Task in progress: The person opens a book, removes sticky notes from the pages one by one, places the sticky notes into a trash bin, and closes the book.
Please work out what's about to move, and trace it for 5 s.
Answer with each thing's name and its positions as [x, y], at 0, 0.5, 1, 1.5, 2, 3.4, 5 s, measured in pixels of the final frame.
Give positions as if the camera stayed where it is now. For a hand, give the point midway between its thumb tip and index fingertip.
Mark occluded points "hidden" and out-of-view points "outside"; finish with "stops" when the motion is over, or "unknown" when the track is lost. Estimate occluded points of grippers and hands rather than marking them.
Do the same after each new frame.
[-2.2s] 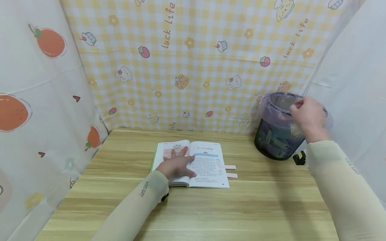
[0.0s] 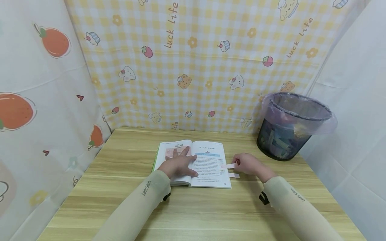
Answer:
pink sticky tab: [229, 166] [229, 166] [238, 149] [278, 108] hidden hidden hidden
right hand: [232, 168] [234, 166] [243, 149] [287, 111] [312, 110] [224, 163] unknown

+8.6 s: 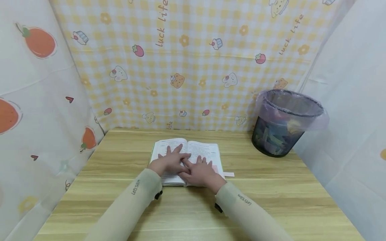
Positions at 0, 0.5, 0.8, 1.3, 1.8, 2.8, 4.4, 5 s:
right hand: [177, 165] [193, 163] [211, 162] [221, 168] [222, 167] [218, 168] [192, 165] [180, 169]

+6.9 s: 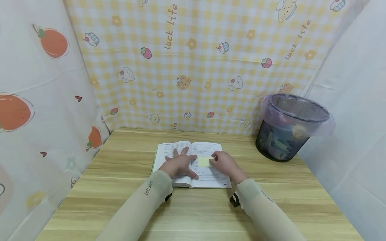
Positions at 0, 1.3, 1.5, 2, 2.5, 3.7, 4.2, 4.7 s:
yellow sticky note: [204, 161] [217, 149] [229, 136] [275, 102] [298, 104] hidden hidden hidden
right hand: [210, 159] [225, 148] [237, 135] [285, 102] [311, 105] [249, 136] [234, 164] [230, 178]

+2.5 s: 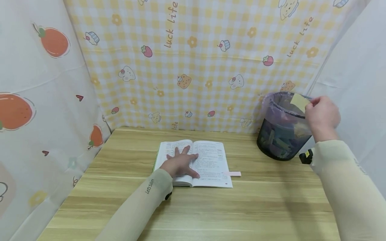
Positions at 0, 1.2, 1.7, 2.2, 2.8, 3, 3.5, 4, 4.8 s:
pink sticky tab: [234, 174] [234, 174] [234, 174] [231, 174] [231, 173] [232, 174] [237, 166] [246, 143] [295, 102]
right hand: [313, 104] [250, 135] [235, 163] [231, 177] [235, 176] [236, 175] [240, 168] [251, 145] [304, 105]

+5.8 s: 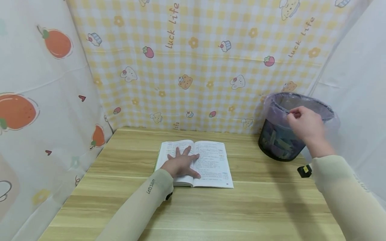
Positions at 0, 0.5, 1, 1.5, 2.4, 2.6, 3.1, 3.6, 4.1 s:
white and green book: [194, 164] [194, 164] [195, 161] [174, 160] [174, 160] [174, 160] [175, 161] [186, 162] [201, 164]
left hand: [197, 167] [197, 166] [194, 164] [131, 151] [153, 147] [157, 157] [161, 166] [171, 168] [187, 171]
right hand: [289, 113] [245, 145] [236, 160] [234, 163] [233, 164] [233, 164] [234, 164] [233, 165] [226, 168]

